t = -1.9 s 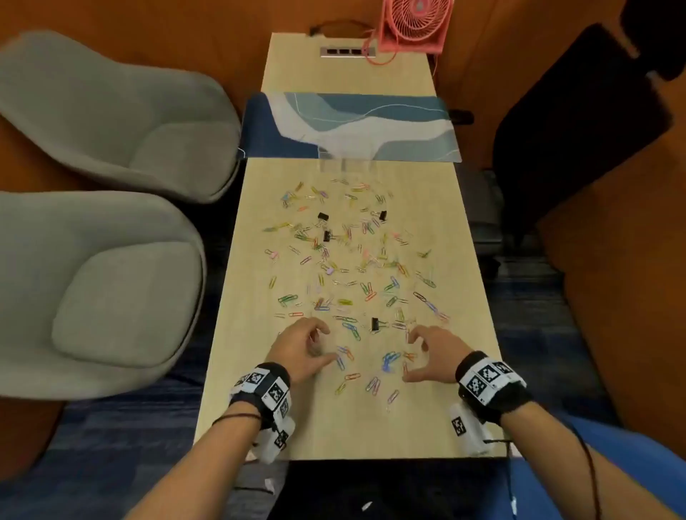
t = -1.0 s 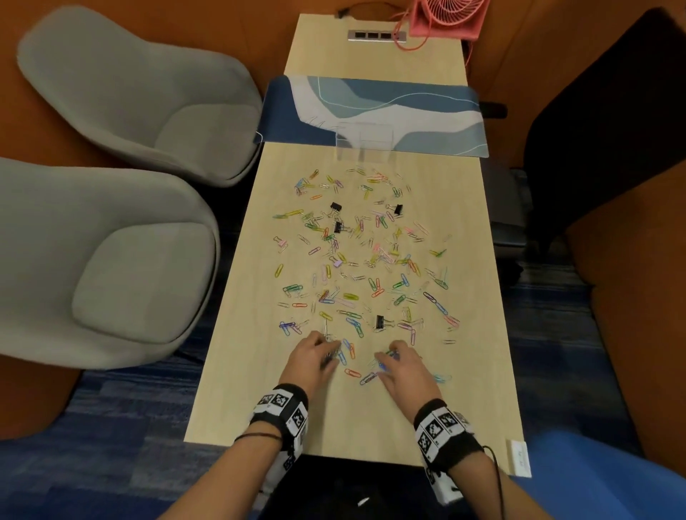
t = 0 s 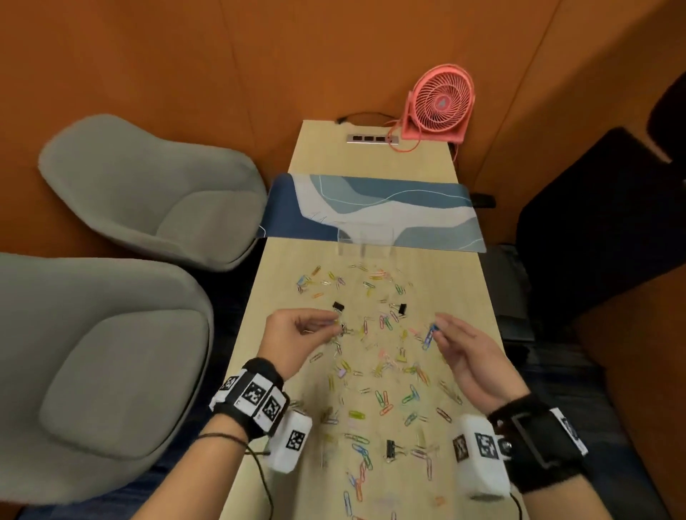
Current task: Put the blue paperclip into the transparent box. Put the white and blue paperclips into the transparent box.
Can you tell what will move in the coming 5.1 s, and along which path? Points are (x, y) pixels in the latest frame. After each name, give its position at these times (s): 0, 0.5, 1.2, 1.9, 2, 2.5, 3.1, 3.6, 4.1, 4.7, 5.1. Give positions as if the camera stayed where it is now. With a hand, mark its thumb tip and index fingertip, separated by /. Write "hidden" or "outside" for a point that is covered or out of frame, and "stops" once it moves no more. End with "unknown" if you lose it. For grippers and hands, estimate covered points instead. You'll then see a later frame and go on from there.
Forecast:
blue paperclips: (430, 336) (419, 218) (393, 232) (374, 251) stops
silver paperclip: (342, 327) (363, 214) hidden hidden hidden hidden hidden hidden hidden hidden hidden
white and purple paperclips: hidden hidden hidden hidden hidden hidden hidden (320, 447) (327, 322) (372, 214) (376, 233)
light blue paperclips: hidden hidden hidden hidden hidden hidden hidden hidden (408, 378) (425, 205) (407, 211)
left hand: (339, 332)/(337, 319) (365, 207)/(362, 200) (376, 224)/(376, 224) (363, 304)/(360, 287) (359, 346)/(354, 327) (318, 480)/(285, 438) (319, 465)/(322, 458) (318, 456)/(319, 446) (325, 329)/(324, 317) (369, 213)/(365, 206) (375, 232)/(375, 226)
right hand: (446, 325)/(435, 315) (427, 205)/(423, 205) (394, 216)/(396, 214) (392, 261)/(389, 254) (401, 306)/(397, 301) outside/(459, 496) (371, 519)/(372, 480) (381, 491)/(376, 491) (405, 390)/(406, 391) (422, 208)/(419, 212) (403, 213)/(405, 216)

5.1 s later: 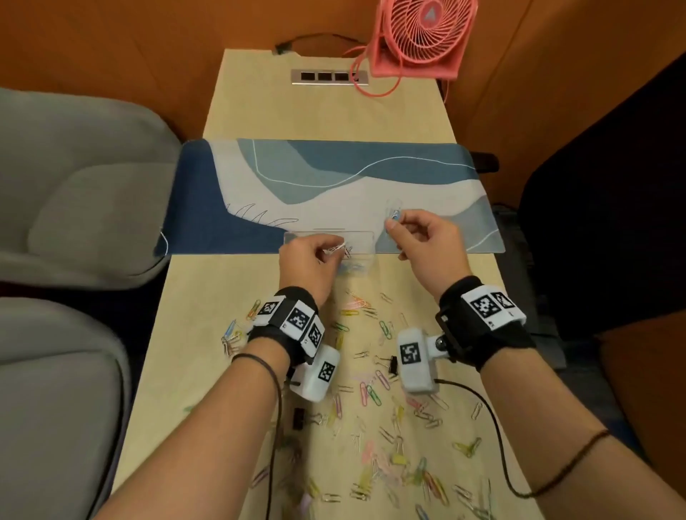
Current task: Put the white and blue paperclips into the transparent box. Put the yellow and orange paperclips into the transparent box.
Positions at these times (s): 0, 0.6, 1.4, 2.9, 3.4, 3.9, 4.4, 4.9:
pale yellow paperclip: hidden hidden hidden hidden outside (252, 466) (327, 232) (352, 244)
orange and blue paperclips: hidden hidden hidden hidden outside (441, 381) (404, 219) (384, 227)
left hand: (343, 248)/(342, 237) (342, 277)/(342, 255) outside outside outside (247, 491)/(245, 465) (330, 243)/(326, 231) (354, 250)/(360, 238)
right hand: (390, 220)/(392, 222) (356, 245)/(357, 235) outside outside outside (445, 412)/(439, 410) (401, 225)/(402, 219) (386, 228)/(387, 224)

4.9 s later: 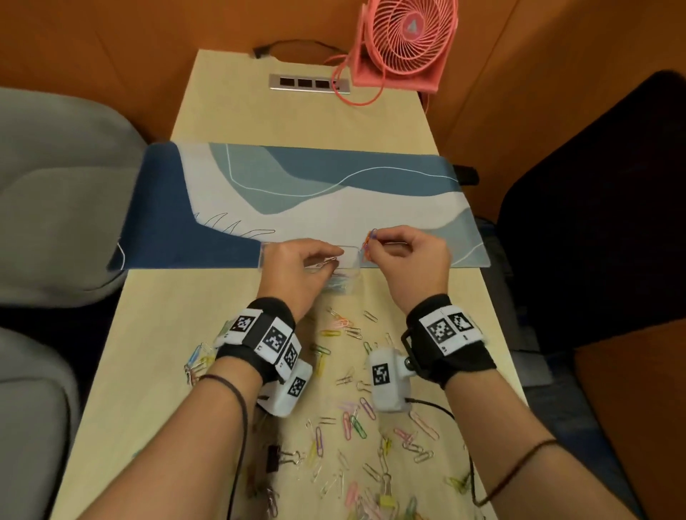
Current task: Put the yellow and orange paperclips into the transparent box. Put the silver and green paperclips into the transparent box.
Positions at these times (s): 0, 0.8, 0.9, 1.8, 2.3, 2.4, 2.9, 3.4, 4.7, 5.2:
orange and blue paperclips: (368, 240) (325, 281) (325, 281) (325, 281) (325, 281) (325, 281) (325, 281) (325, 281) hidden hidden
silver paperclips: hidden hidden hidden hidden hidden hidden hidden outside (338, 247) hidden
green paperclips: hidden hidden hidden outside outside outside outside hidden (402, 250) (349, 251)
left hand: (335, 264)/(343, 252) (269, 373)/(278, 356) (244, 439)/(254, 418) outside outside outside outside outside (343, 250)/(342, 231) (316, 253)/(320, 244)
right hand: (371, 241)/(372, 237) (362, 332)/(351, 324) (359, 428)/(350, 423) outside outside outside outside outside (423, 245)/(422, 241) (355, 250)/(353, 243)

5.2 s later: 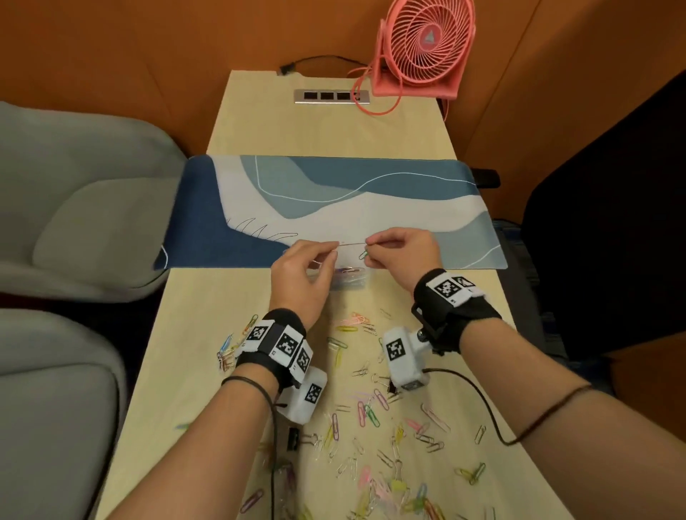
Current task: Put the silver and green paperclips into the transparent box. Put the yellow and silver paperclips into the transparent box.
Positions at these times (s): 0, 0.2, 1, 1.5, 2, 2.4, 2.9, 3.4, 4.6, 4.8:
yellowish paperclips: hidden hidden hidden hidden hidden outside (283, 372) (351, 239) hidden hidden
yellow and silver paperclips: hidden hidden hidden hidden hidden outside (432, 407) (396, 250) (343, 279) (343, 279)
left hand: (333, 255)/(337, 246) (315, 281)/(317, 268) outside outside outside outside (286, 399)/(277, 393) (348, 257)/(347, 250) (318, 407)/(318, 404) (285, 517)/(291, 500)
right hand: (370, 252)/(368, 246) (354, 258)/(350, 243) outside outside outside outside (450, 442)/(448, 436) (405, 260)/(404, 256) (373, 333)/(360, 326) outside

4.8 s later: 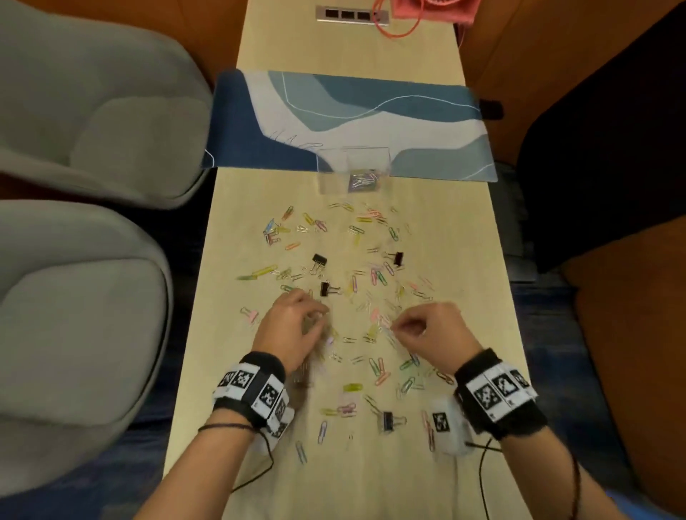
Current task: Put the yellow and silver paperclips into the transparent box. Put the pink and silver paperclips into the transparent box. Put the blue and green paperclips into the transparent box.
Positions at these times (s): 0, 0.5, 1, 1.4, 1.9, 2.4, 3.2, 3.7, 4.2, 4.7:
pink and yellow paperclips: (342, 410) (342, 410) (343, 396) (343, 385) (344, 371) (340, 249) (375, 155) hidden hidden hidden
silver and green paperclips: hidden hidden hidden (403, 384) (396, 378) (409, 302) (434, 138) (376, 150) hidden hidden
left hand: (326, 319)/(329, 312) (314, 447)/(304, 396) (361, 438)/(351, 381) (346, 409)/(346, 402) (343, 376)/(345, 375) (342, 256)/(340, 250) (373, 156)/(372, 154) (353, 154)/(353, 150) (317, 248)/(317, 245) (310, 477)/(300, 395)
right hand: (399, 334)/(393, 333) (419, 439)/(420, 416) (426, 413)/(413, 369) (424, 415)/(394, 386) (402, 382)/(395, 377) (408, 315)/(409, 306) (429, 142)/(430, 139) (375, 150)/(375, 147) (386, 187)/(380, 181) (422, 455)/(425, 432)

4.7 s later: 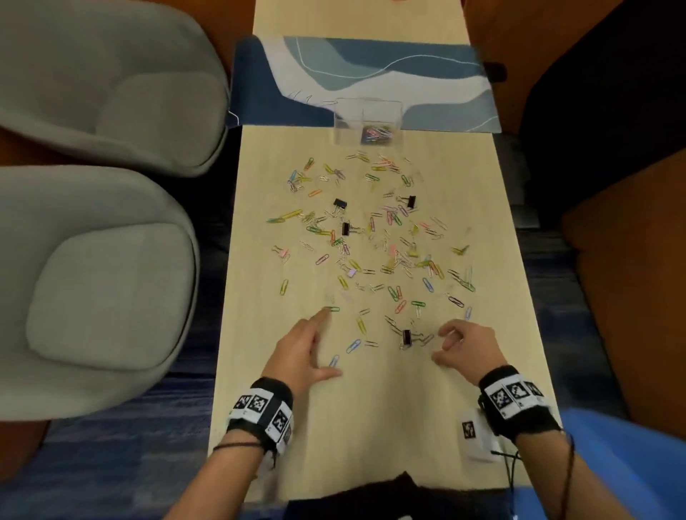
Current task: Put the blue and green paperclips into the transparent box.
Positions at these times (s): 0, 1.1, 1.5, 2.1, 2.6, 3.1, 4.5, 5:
black binder clip: (407, 337) (388, 333) (438, 309) (447, 312) stops
blue and yellow paperclips: (354, 345) (377, 339) (378, 336) (378, 335) (377, 334) (380, 320) (350, 172) (377, 75)
green paperclip: hidden hidden hidden hidden hidden hidden (426, 221) (410, 92)
left hand: (343, 377)/(330, 312) (393, 352)/(380, 311) (392, 346)/(387, 304) (385, 325)/(385, 325) (374, 345)/(377, 329) (373, 322)/(375, 324) (345, 178)/(344, 175) (372, 79)/(373, 76)
right hand: (438, 360)/(440, 342) (389, 341)/(392, 323) (434, 316)/(438, 304) (414, 344)/(405, 315) (431, 374)/(414, 346) (399, 344)/(407, 315) (429, 214)/(430, 211) (414, 89)/(418, 85)

